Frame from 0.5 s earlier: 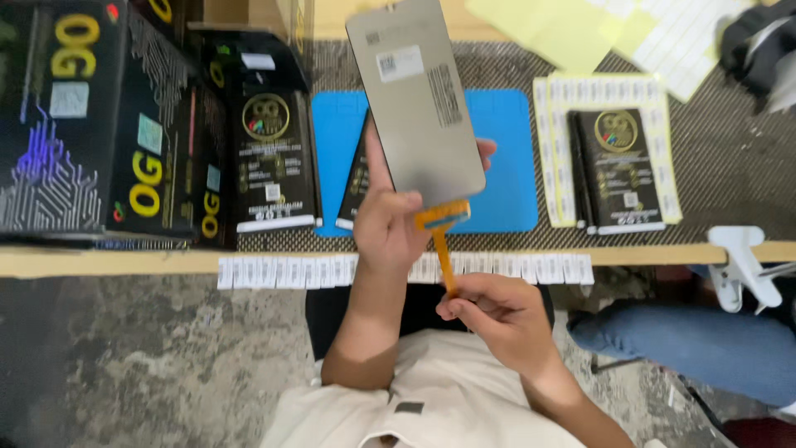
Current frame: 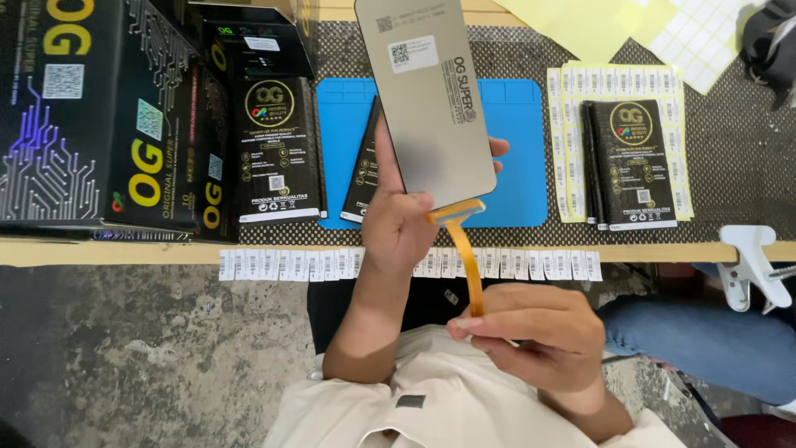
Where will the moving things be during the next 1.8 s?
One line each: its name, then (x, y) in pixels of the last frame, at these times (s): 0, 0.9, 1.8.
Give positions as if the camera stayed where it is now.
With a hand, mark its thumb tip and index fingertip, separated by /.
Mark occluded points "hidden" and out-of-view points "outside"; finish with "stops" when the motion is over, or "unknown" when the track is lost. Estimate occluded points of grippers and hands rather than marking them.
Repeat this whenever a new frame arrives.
phone screen panel with orange flex cable: (425, 97) (511, 136) (489, 141)
left hand: (434, 198)/(404, 101) (489, 268)/(478, 143) (503, 305)/(464, 160)
right hand: (475, 341)/(465, 326) (495, 289)/(502, 278) (520, 287)/(500, 274)

